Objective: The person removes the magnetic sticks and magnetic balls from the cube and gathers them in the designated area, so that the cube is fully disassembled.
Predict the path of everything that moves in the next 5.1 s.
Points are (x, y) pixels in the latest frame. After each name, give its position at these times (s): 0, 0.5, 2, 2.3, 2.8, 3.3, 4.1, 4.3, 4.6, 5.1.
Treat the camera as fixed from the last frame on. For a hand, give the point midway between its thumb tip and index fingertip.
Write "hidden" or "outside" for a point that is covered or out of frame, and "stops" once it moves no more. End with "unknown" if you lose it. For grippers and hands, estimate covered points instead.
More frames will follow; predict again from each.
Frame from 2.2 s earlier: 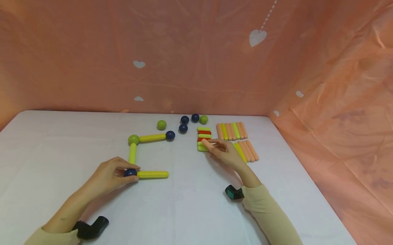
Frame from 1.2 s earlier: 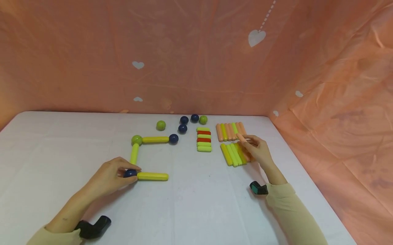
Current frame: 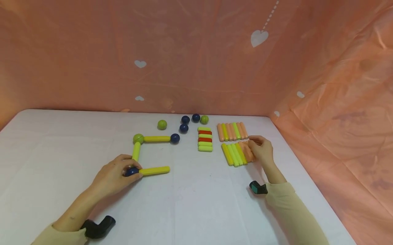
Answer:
long yellow magnetic stick: (155, 171) (154, 171) (155, 174) (169, 173) (190, 163) (207, 153) (237, 142) (242, 143) (250, 142) (259, 144)
right hand: (246, 139) (206, 139) (151, 175) (164, 174) (186, 164) (204, 153) (234, 140) (238, 140) (247, 139) (257, 142)

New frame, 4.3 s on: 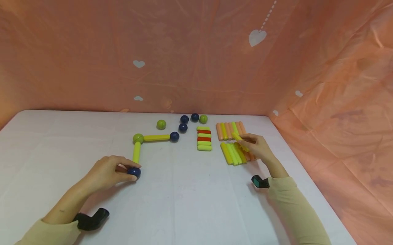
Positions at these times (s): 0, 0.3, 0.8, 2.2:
long yellow magnetic stick: (241, 142) (250, 141) (258, 143) (260, 148)
dark blue magnetic ball: (134, 173) (134, 173) (134, 173) (140, 182)
long lime magnetic stick: (136, 154) (136, 154) (137, 154) (139, 163)
left hand: (135, 175) (135, 175) (135, 175) (133, 155)
right hand: (237, 139) (246, 138) (256, 142) (192, 152)

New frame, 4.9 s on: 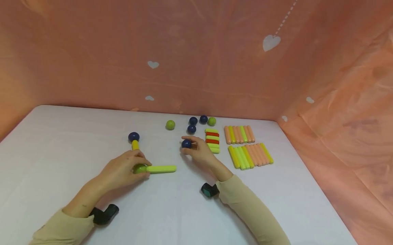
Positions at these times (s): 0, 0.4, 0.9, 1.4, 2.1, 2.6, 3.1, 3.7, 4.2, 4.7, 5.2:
dark blue magnetic ball: (187, 144) (182, 134) (178, 132) (176, 132) (174, 135) stops
long lime magnetic stick: (161, 169) (161, 168) (160, 167) (160, 167) (167, 165) (171, 167) (199, 161) (224, 150) (244, 147) (262, 146) (271, 148)
green magnetic ball: (141, 169) (140, 169) (140, 169) (140, 169) (146, 167) (145, 166) (149, 168) (153, 170) (153, 169) (164, 170) (171, 169)
long yellow magnetic stick: (136, 146) (135, 148) (135, 148) (135, 149) (141, 148) (139, 147) (140, 149) (141, 148) (146, 156) (149, 160) (152, 164)
dark blue magnetic ball: (134, 137) (132, 137) (132, 136) (132, 137) (138, 136) (134, 136) (135, 138) (136, 140) (137, 141) (133, 151) (131, 160)
left hand: (146, 172) (142, 172) (143, 172) (142, 171) (147, 168) (147, 168) (150, 169) (149, 164) (143, 154) (140, 156) (141, 164)
right hand: (179, 145) (178, 134) (174, 131) (175, 132) (166, 167) (170, 169) (195, 163) (222, 153) (241, 149) (259, 147) (269, 149)

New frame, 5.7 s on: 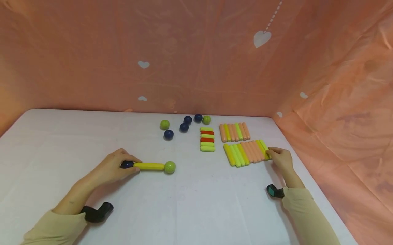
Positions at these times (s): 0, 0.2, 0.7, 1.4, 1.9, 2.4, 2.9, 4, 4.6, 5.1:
green magnetic ball: (170, 167) (172, 166) (175, 167) (179, 166) (179, 166) (179, 165) (182, 157) (182, 138) stops
long yellow magnetic stick: (149, 166) (151, 166) (155, 167) (159, 166) (159, 166) (160, 166) (160, 167) (160, 168) (170, 166) (179, 168)
dark blue magnetic ball: (127, 165) (129, 164) (134, 165) (138, 165) (138, 165) (139, 165) (138, 166) (139, 167) (149, 167) (149, 167)
left hand: (137, 168) (140, 168) (143, 168) (148, 168) (148, 168) (148, 168) (148, 169) (139, 168) (149, 167) (149, 168)
right hand: (266, 149) (265, 145) (242, 141) (213, 149) (189, 160) (170, 166) (173, 157) (178, 135) (166, 167) (177, 169)

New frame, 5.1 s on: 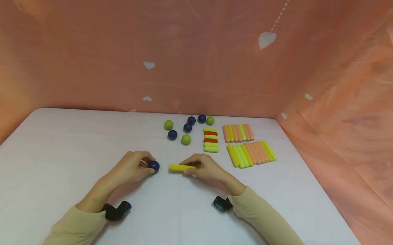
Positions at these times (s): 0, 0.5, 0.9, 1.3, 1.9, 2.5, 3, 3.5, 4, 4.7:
long yellow magnetic stick: (183, 168) (213, 159) (230, 154) (246, 150) (261, 148) (273, 148) stops
right hand: (180, 169) (210, 161) (228, 155) (243, 150) (259, 147) (270, 147) (273, 148) (264, 143) (241, 146) (213, 157)

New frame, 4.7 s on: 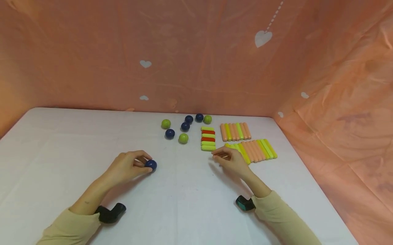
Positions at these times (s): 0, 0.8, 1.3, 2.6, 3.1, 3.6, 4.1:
dark blue magnetic ball: (150, 165) (161, 164) (177, 168) (176, 170) (177, 167) (191, 141) (193, 129)
left hand: (149, 166) (161, 165) (177, 169) (139, 168) (138, 167) (137, 167) (136, 168)
right hand: (211, 156) (200, 161) (200, 161) (174, 169) (174, 165) (188, 140) (190, 128)

